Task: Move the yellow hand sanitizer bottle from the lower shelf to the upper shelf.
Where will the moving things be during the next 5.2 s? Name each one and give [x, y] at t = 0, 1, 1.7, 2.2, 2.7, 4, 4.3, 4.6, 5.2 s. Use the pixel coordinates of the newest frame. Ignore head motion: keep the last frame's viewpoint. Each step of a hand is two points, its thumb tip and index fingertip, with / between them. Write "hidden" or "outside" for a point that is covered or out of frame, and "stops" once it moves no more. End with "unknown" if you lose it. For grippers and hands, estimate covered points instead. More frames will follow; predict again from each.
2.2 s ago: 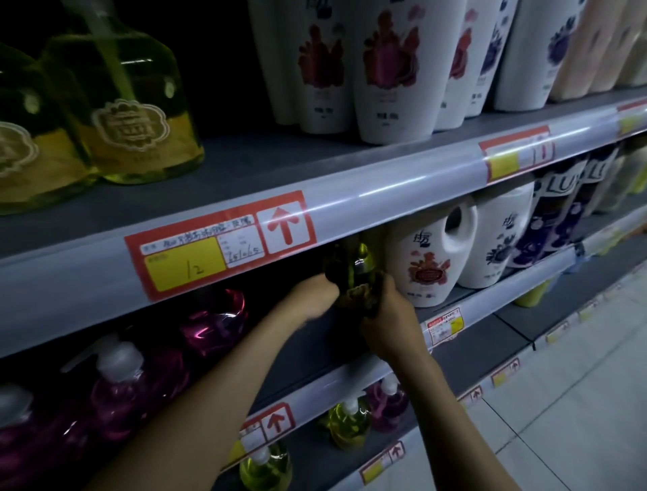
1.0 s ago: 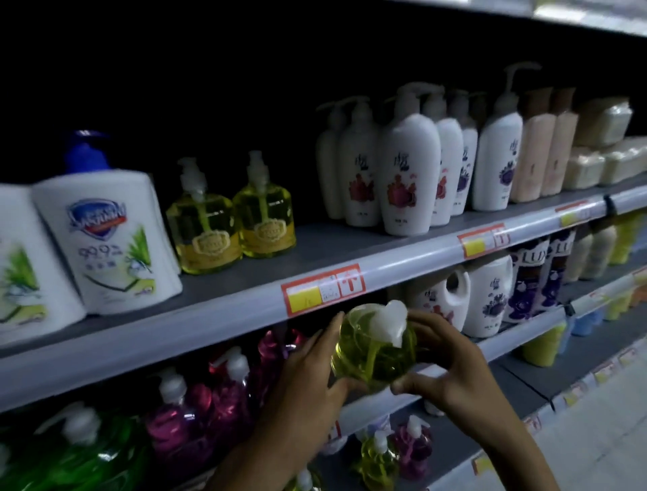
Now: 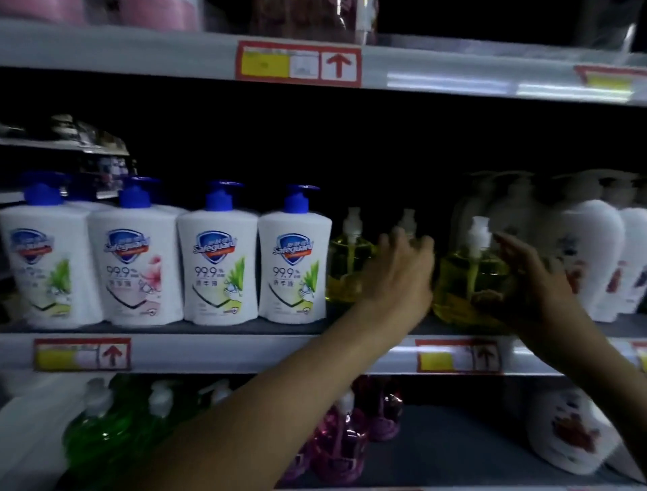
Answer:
yellow hand sanitizer pump bottle: [472, 285] [449, 274] hidden hidden hidden [451, 269] stops
yellow hand sanitizer pump bottle: outside outside outside outside outside outside [446, 464] [412, 318] [382, 281]
left hand: [422, 279]/[429, 239] [401, 288]/[414, 245] outside outside outside outside [433, 472]/[435, 436] [404, 335]/[411, 309] [367, 294]/[365, 281]
right hand: [481, 304]/[492, 236] [456, 293]/[451, 249] outside outside outside outside/[450, 467] outside/[478, 412] [423, 339]/[449, 278] [388, 305]/[420, 251]

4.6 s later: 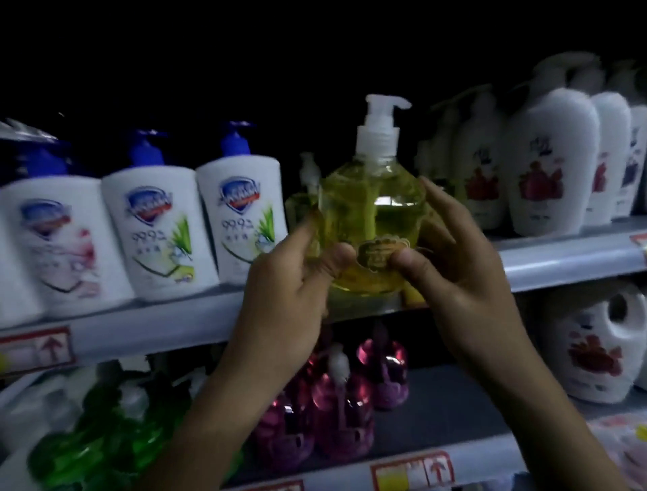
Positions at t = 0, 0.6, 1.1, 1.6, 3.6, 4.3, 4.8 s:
yellow hand sanitizer pump bottle: [371, 223] [346, 214] [335, 228] [327, 228] hidden hidden [338, 203]
yellow hand sanitizer pump bottle: hidden hidden hidden hidden outside outside [432, 338]
left hand: [360, 238]/[366, 209] [333, 232]/[331, 221] [315, 244]/[313, 207] [310, 256]/[301, 213] outside outside [394, 343]/[383, 267]
right hand: [393, 253]/[414, 183] [361, 243]/[382, 172] [353, 252]/[367, 189] [356, 266]/[354, 204] outside outside [495, 344]/[457, 281]

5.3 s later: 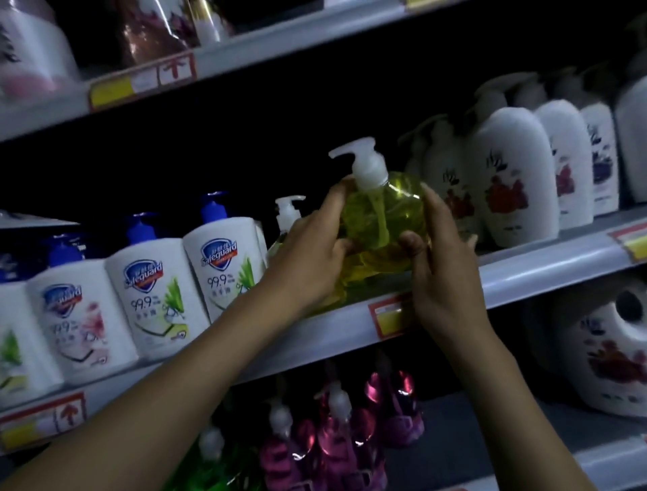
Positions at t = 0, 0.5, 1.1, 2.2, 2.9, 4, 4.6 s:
yellow hand sanitizer pump bottle: [288, 246] [288, 246] [299, 269] hidden hidden [299, 271] [299, 271]
yellow hand sanitizer pump bottle: [382, 223] [367, 252] [366, 255] hidden hidden [360, 247] [360, 247]
yellow hand sanitizer pump bottle: hidden hidden hidden outside outside [451, 227] [445, 223]
left hand: [354, 234]/[361, 168] [337, 250]/[336, 211] [321, 281]/[314, 225] outside outside [468, 261]/[439, 191] [453, 217]/[423, 170]
right hand: [413, 241]/[419, 185] [382, 251]/[400, 214] [372, 270]/[397, 226] outside outside [500, 230]/[486, 183] [472, 226]/[471, 169]

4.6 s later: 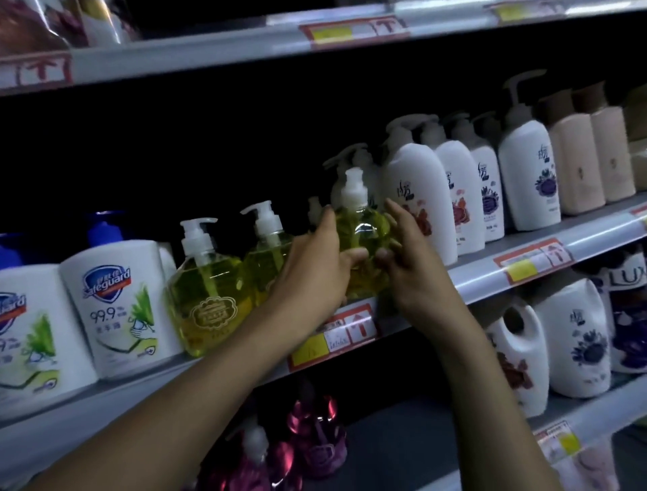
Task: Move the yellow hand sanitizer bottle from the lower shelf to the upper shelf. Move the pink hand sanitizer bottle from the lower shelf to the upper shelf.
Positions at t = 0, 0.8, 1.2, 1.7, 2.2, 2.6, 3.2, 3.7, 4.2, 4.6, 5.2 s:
yellow hand sanitizer pump bottle: [363, 246] [338, 256] [348, 272] stops
pink hand sanitizer pump bottle: outside outside outside outside outside outside outside outside [327, 480] [328, 466] [328, 464]
left hand: [363, 243]/[337, 196] [236, 352]/[257, 309] outside outside outside outside outside outside [243, 482]/[259, 471] outside/[280, 443] outside/[270, 439]
right hand: [382, 251]/[380, 197] [312, 318]/[309, 264] outside outside outside outside outside [405, 433]/[416, 406] [295, 443]/[306, 444] [295, 423]/[309, 436] [333, 489]/[304, 437]

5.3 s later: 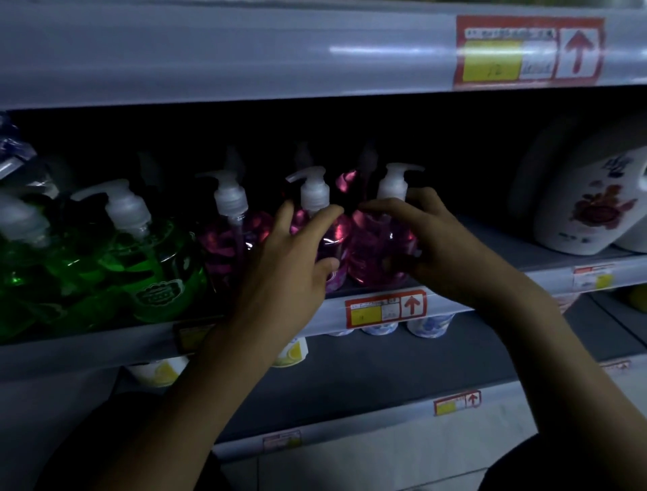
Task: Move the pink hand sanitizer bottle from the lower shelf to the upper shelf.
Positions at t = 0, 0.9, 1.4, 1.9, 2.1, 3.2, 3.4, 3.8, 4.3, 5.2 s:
pink hand sanitizer pump bottle: [382, 246] [388, 232] stops
left hand: [335, 256]/[341, 198] [266, 258]/[262, 196] [24, 225]/[38, 224] [57, 293]/[57, 222] [46, 294]/[57, 222] unknown
right hand: [387, 263]/[364, 202] [322, 267]/[288, 209] [247, 271]/[238, 231] [142, 278]/[91, 215] [144, 272]/[87, 210] unknown

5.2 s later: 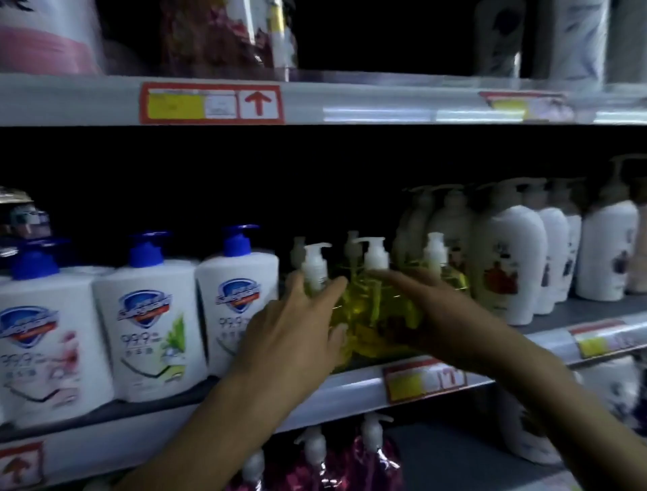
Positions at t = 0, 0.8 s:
right hand: [386, 331]/[368, 264] [425, 294]/[413, 259]

